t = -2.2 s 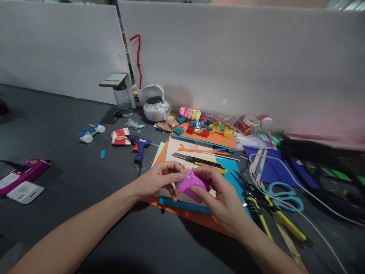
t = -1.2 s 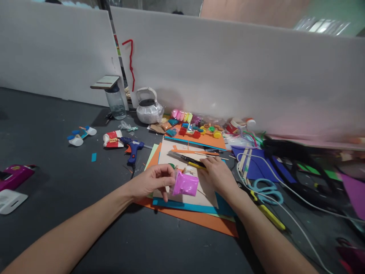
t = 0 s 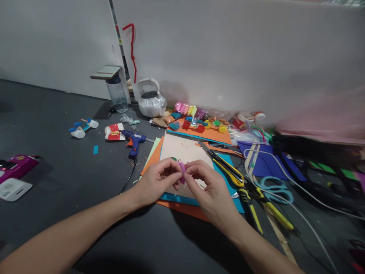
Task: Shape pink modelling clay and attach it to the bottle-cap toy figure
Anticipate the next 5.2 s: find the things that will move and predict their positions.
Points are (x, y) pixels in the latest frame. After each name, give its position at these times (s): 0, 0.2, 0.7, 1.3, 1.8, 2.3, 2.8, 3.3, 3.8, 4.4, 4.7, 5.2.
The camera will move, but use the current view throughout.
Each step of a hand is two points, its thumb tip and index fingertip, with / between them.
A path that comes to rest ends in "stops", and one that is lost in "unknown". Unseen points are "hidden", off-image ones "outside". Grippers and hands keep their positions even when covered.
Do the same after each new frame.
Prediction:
clear packet of pink clay: (182, 172) (181, 174) (182, 176) (181, 178) (180, 178) (179, 179) (179, 180) (179, 171) (180, 175) (181, 171) stops
left hand: (185, 174)/(182, 176) (184, 174)/(180, 174) (186, 173)/(179, 174) (185, 173)/(178, 174) (184, 171)/(182, 174) (187, 175)/(182, 175) (184, 179)/(180, 180) (181, 185)/(177, 188) (181, 185)/(178, 194) (181, 181)/(177, 191) (180, 181)/(177, 192) (182, 183)/(178, 194)
right hand: (183, 172)/(184, 180) (183, 172)/(184, 180) (180, 175)/(183, 178) (183, 177)/(183, 180) (183, 177)/(182, 180) (182, 178)/(181, 181) (178, 178)/(180, 184) (182, 178)/(184, 187) (183, 185)/(183, 192) (182, 180)/(184, 191) (184, 183)/(189, 194) (184, 184)/(191, 195)

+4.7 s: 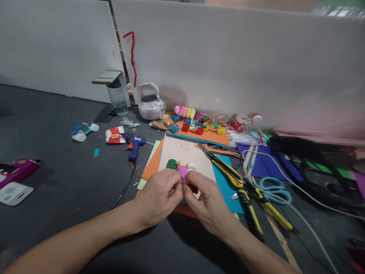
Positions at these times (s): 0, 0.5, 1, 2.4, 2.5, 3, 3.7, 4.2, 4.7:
clear packet of pink clay: (183, 174) (183, 174) (183, 175) (184, 187) (182, 186) (186, 178) (182, 177) (187, 175) (188, 174)
left hand: (181, 182)/(178, 193) (182, 184)/(178, 195) (182, 183)/(178, 191) (183, 185)/(176, 196) (181, 183)/(173, 193) (182, 183)/(182, 182) (176, 174)/(172, 176) (175, 171)/(173, 172) (183, 173)/(188, 168)
right hand: (184, 184)/(190, 195) (184, 186)/(191, 196) (182, 180)/(185, 191) (187, 185)/(196, 199) (188, 185)/(199, 199) (187, 183)/(193, 197) (182, 182)/(180, 167) (186, 180)/(183, 167) (186, 180)/(183, 167)

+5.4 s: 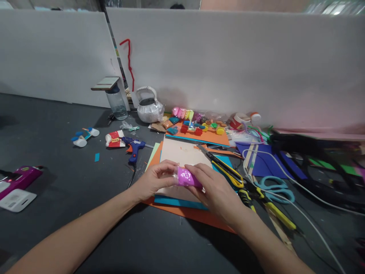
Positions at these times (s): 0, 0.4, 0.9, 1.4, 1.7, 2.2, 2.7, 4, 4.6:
clear packet of pink clay: (188, 177) (189, 178) (190, 180) (190, 182) (190, 180) (189, 181) (189, 183) (186, 186) (184, 187)
left hand: (181, 181)/(182, 174) (182, 179)/(188, 170) (182, 189)/(185, 178) (183, 192)/(187, 174) (184, 187)/(187, 174) (184, 189)/(186, 177) (184, 188)/(189, 175) (182, 184)/(182, 180) (178, 188)/(179, 183)
right hand: (186, 183)/(182, 169) (186, 185)/(183, 173) (190, 184)/(184, 174) (189, 185)/(186, 184) (185, 187)/(183, 178) (185, 184)/(184, 181) (184, 188)/(183, 181) (184, 192)/(177, 165) (179, 198)/(174, 168)

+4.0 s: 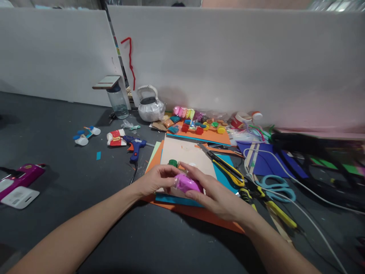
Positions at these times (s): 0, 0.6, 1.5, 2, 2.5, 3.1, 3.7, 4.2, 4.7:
clear packet of pink clay: (187, 184) (185, 185) (190, 185) (188, 186) (189, 183) (187, 188) (184, 191) (195, 175) (193, 178)
lump of pink modelling clay: hidden hidden (177, 179) (173, 179) (171, 173) (176, 185) (174, 185) (157, 161) (164, 170)
left hand: (183, 183)/(184, 178) (179, 186)/(180, 181) (185, 188)/(188, 180) (182, 186)/(182, 183) (184, 178)/(180, 173) (186, 191)/(188, 187) (184, 191)/(189, 188) (164, 152)/(163, 157) (180, 170)/(171, 175)
right hand: (185, 191)/(179, 164) (180, 197)/(175, 167) (179, 194)/(179, 166) (180, 193)/(179, 182) (183, 190)/(181, 176) (178, 192)/(177, 182) (182, 192)/(175, 183) (189, 180)/(190, 167) (184, 181)/(183, 168)

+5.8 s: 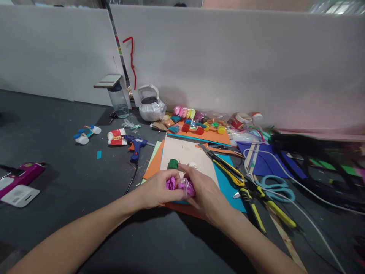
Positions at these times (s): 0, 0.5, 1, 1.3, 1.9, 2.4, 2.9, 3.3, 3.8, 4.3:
clear packet of pink clay: (186, 187) (187, 187) (189, 186) (185, 193) (186, 192) (184, 191) (183, 191) (180, 195) (184, 190) (190, 186)
lump of pink modelling clay: (172, 183) (171, 180) (169, 179) (168, 179) (167, 174) (166, 172) (167, 175) (168, 176) (164, 172) (164, 171)
left hand: (185, 194)/(176, 188) (184, 182)/(177, 188) (185, 181)/(176, 189) (185, 183)/(172, 188) (186, 186)/(171, 178) (184, 182)/(172, 176) (182, 183)/(172, 177) (183, 185)/(172, 179) (181, 182)/(171, 176) (179, 179)/(171, 174)
right hand: (182, 191)/(177, 168) (179, 190)/(176, 165) (175, 197)/(176, 167) (181, 183)/(181, 189) (185, 178)/(186, 181) (186, 177)/(189, 185) (186, 177)/(191, 187) (183, 180)/(187, 190) (189, 178)/(193, 186) (192, 172)/(197, 181)

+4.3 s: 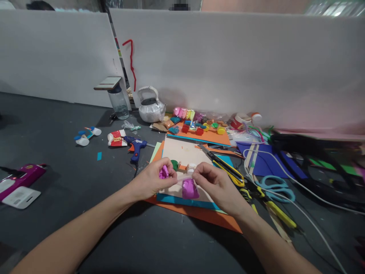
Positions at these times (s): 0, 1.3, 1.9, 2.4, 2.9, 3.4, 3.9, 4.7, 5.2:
clear packet of pink clay: (189, 186) (186, 187) (194, 115) (178, 122) stops
lump of pink modelling clay: (164, 172) (167, 176) (157, 173) (158, 167) (162, 172) (171, 169) (177, 168) (194, 159) (208, 151)
left hand: (179, 180)/(170, 175) (185, 180)/(175, 179) (170, 160)/(163, 165) (167, 152)/(163, 162) (171, 164)/(166, 164) (169, 156)/(178, 157) (181, 165)/(183, 167) (172, 151)/(188, 152) (217, 148)/(213, 150)
right hand: (191, 173)/(196, 181) (197, 178)/(201, 187) (194, 108)/(195, 107) (186, 108)/(188, 105) (184, 153)/(181, 153) (171, 175)/(167, 158) (181, 165)/(172, 154) (154, 192)/(151, 159) (206, 156)/(201, 147)

